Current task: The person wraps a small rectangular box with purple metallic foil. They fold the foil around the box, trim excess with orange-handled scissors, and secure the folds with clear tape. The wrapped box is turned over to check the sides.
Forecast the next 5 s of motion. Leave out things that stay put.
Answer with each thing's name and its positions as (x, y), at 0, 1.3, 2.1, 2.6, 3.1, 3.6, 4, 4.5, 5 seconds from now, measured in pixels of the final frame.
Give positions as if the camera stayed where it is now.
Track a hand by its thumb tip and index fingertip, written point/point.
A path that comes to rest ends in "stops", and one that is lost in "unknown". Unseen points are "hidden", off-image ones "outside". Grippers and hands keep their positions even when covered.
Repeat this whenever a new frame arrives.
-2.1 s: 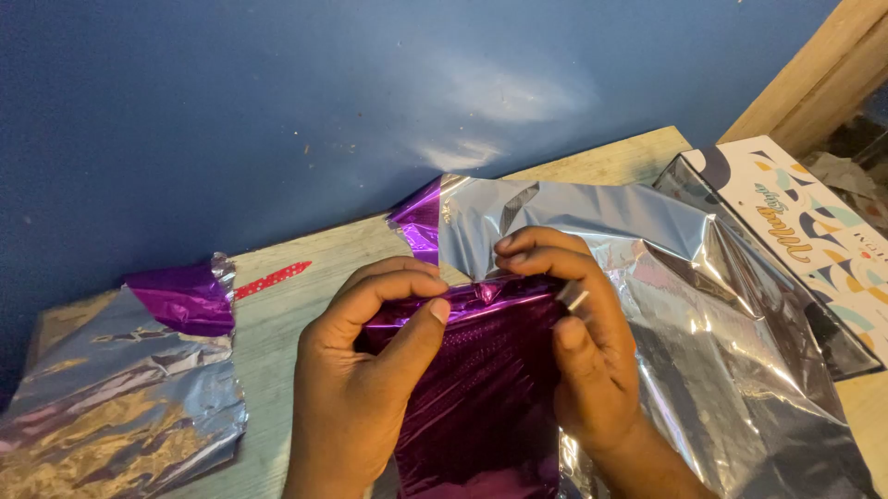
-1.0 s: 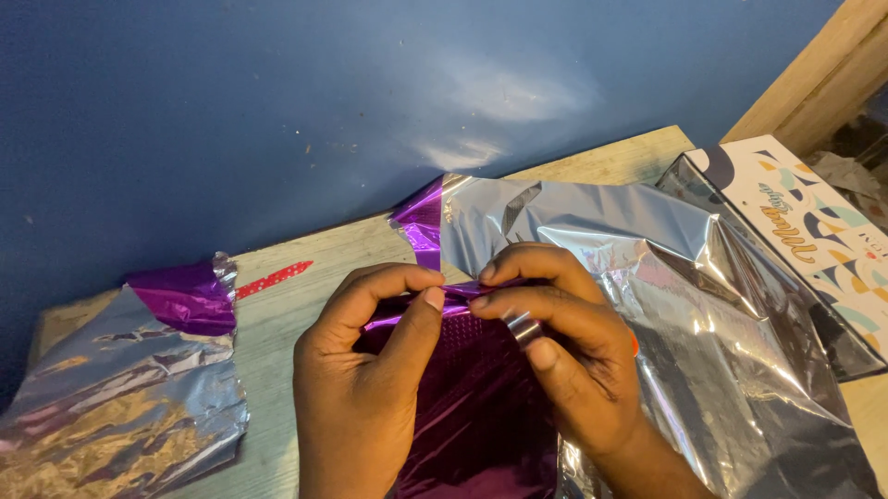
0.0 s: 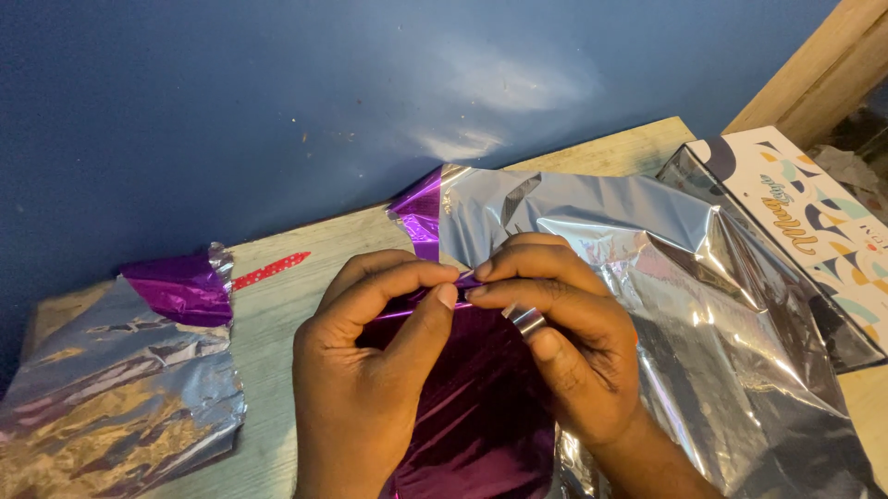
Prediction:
box wrapped in purple foil: (475, 385) (464, 388) (476, 324) (491, 315) (494, 314) (494, 320) (489, 321) (484, 322) (482, 323)
small piece of clear tape: (526, 319) (535, 298) (539, 238) (518, 239) (527, 238) (520, 242) (519, 247) (515, 248) (499, 258)
left hand: (450, 293)/(453, 272) (434, 325)/(436, 299) (450, 298)/(447, 282) (470, 319)/(478, 305) (468, 333)/(475, 313) (467, 340)/(467, 328) (463, 337)/(463, 323) (458, 337)/(457, 323) (453, 334)/(452, 319)
right hand: (536, 337)/(481, 299) (546, 317)/(507, 298) (565, 251)/(558, 220) (535, 276)/(530, 238) (568, 258)/(551, 227) (551, 268)/(539, 233) (551, 274)/(534, 240) (543, 273)/(531, 240) (531, 289)/(508, 256)

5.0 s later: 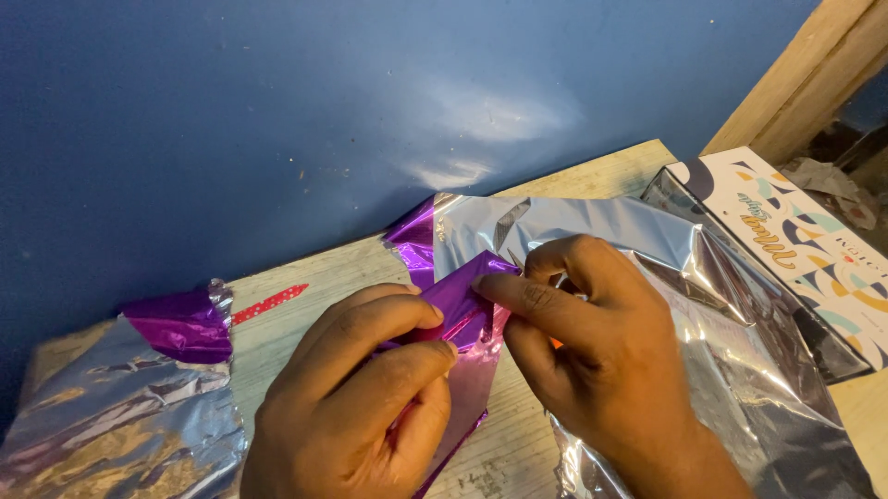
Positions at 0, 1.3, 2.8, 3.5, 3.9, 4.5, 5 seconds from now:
box wrapped in purple foil: (466, 349) (498, 404) (454, 361) (391, 351) (412, 326) (431, 320) (455, 347)
left hand: (439, 362)/(437, 348) (445, 393)/(447, 390) (411, 345)/(403, 334) (312, 293)/(296, 281) (385, 309)/(374, 293) (456, 330)/(399, 300) (453, 332)/(402, 281)
right hand: (513, 313)/(489, 282) (559, 352)/(514, 343) (599, 285)/(584, 261) (445, 348)/(433, 296) (412, 348)/(415, 246) (473, 321)/(476, 276) (473, 311)/(502, 212)

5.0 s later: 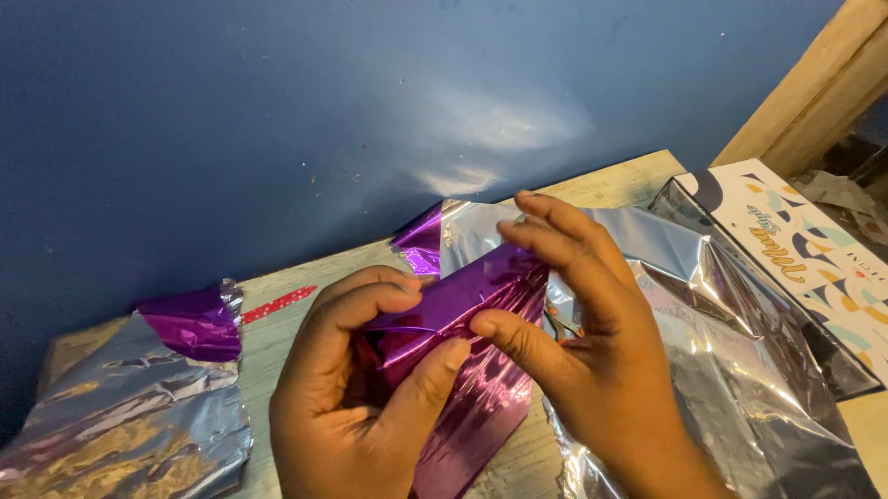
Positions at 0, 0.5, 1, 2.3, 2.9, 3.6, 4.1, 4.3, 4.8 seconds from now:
box wrapped in purple foil: (461, 363) (465, 381) (470, 405) (427, 371) (432, 344) (461, 354) (469, 381) (450, 360) (335, 314)
orange-handled scissors: (561, 326) (561, 326) (561, 326) (561, 326) (561, 326) (557, 334) (554, 334) (570, 317) (488, 415)
left hand: (459, 349)/(411, 299) (455, 349)/(421, 296) (457, 404)/(432, 356) (333, 292)/(313, 279) (352, 327)/(337, 329) (351, 357)/(357, 331) (395, 364)/(398, 334) (355, 353)/(364, 320) (297, 342)/(252, 323)
right hand: (479, 328)/(507, 235) (470, 334)/(494, 224) (538, 345)/(496, 331) (458, 350)/(438, 298) (498, 317)/(520, 286) (581, 356)/(585, 331) (565, 350)/(573, 320) (593, 330)/(599, 302) (508, 401)/(500, 324)

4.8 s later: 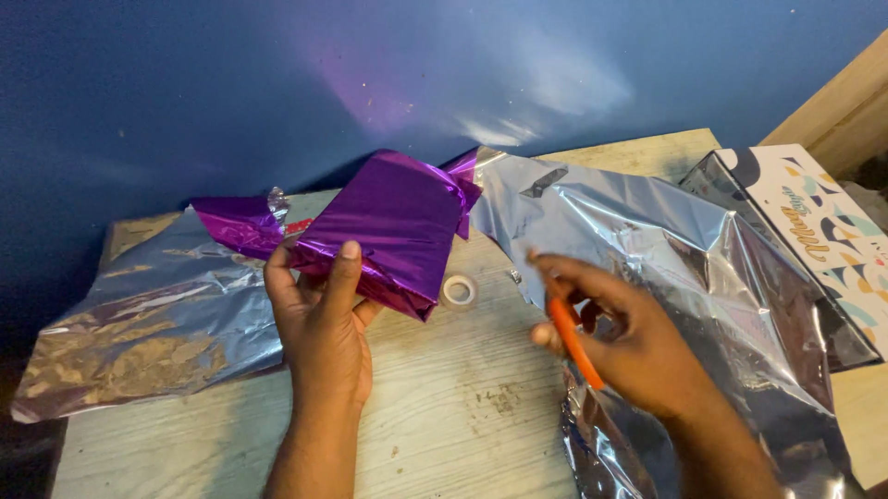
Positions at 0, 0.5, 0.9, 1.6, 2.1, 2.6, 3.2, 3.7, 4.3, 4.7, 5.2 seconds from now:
orange-handled scissors: (562, 316) (449, 327) (443, 315) (433, 313) (432, 308) (440, 293) (439, 281) (436, 280) (435, 281) (442, 277) (443, 270)
left hand: (349, 251)/(304, 230) (321, 250)/(309, 235) (354, 264)/(312, 211) (394, 275)/(312, 211) (392, 270)/(311, 212) (400, 271)/(313, 207) (404, 270)/(316, 207) (406, 274)/(319, 206) (405, 269)/(317, 203) (411, 276)/(324, 205) (415, 279)/(327, 206)
right hand: (538, 341)/(539, 271) (500, 383)/(488, 304) (491, 373)/(485, 298) (476, 380)/(476, 295) (505, 357)/(481, 294) (469, 378)/(475, 297) (463, 383)/(473, 297) (470, 376)/(476, 293) (486, 360)/(480, 292) (464, 376)/(475, 296) (457, 372)/(469, 293)

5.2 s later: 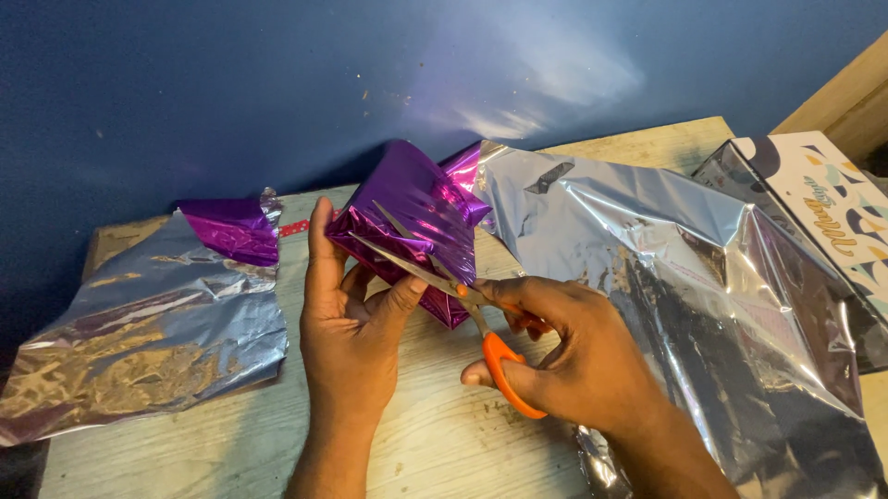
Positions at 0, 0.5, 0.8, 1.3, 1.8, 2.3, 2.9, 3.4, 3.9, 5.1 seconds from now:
box wrapped in purple foil: (405, 229) (402, 231) (407, 230) (410, 230) (409, 229) (417, 230) (416, 230) (416, 229) (418, 228) (424, 230)
left hand: (422, 282)/(328, 202) (419, 281)/(326, 205) (421, 280)/(335, 205) (401, 269)/(344, 208) (398, 266)/(342, 209) (412, 275)/(355, 212) (412, 273)/(361, 217) (407, 270)/(357, 215) (412, 273)/(360, 213) (419, 279)/(365, 219)
right hand: (467, 380)/(479, 295) (473, 366)/(481, 300) (467, 379)/(479, 297) (464, 379)/(506, 301) (475, 359)/(506, 305) (464, 379)/(510, 305) (465, 380)/(509, 308) (481, 354)/(511, 313) (463, 378)/(509, 309) (475, 379)/(512, 287)

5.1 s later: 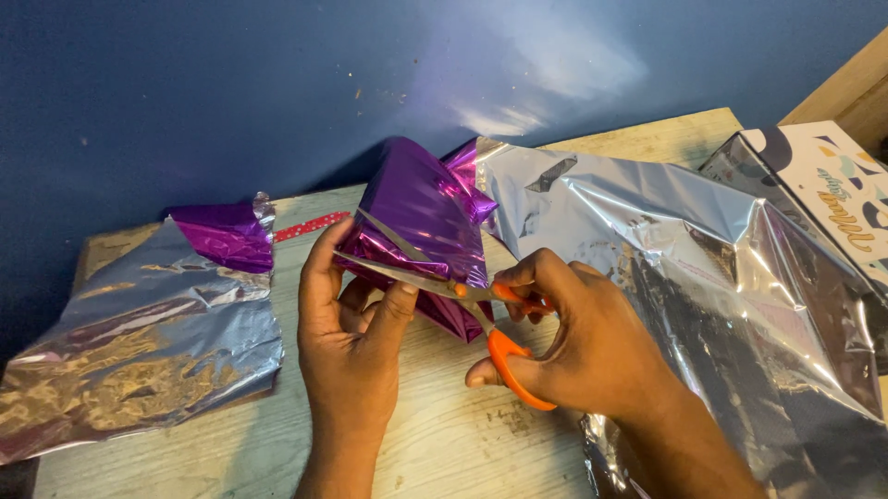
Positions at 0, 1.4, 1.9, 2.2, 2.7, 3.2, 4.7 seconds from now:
box wrapped in purple foil: (416, 233) (418, 232) (419, 232) (417, 232) (419, 230) (410, 232) (382, 244)
orange-handled scissors: (469, 294) (462, 294) (461, 294) (459, 293) (457, 292) (483, 276) (580, 256)
left hand: (412, 283)/(356, 223) (414, 284)/(357, 225) (412, 286)/(359, 227) (413, 285)/(361, 228) (415, 287)/(362, 226) (399, 284)/(346, 227) (348, 278)/(305, 254)
right hand: (473, 384)/(509, 288) (465, 380)/(502, 302) (463, 381)/(503, 303) (464, 371)/(504, 302) (461, 383)/(501, 301) (474, 363)/(507, 284) (464, 319)/(474, 297)

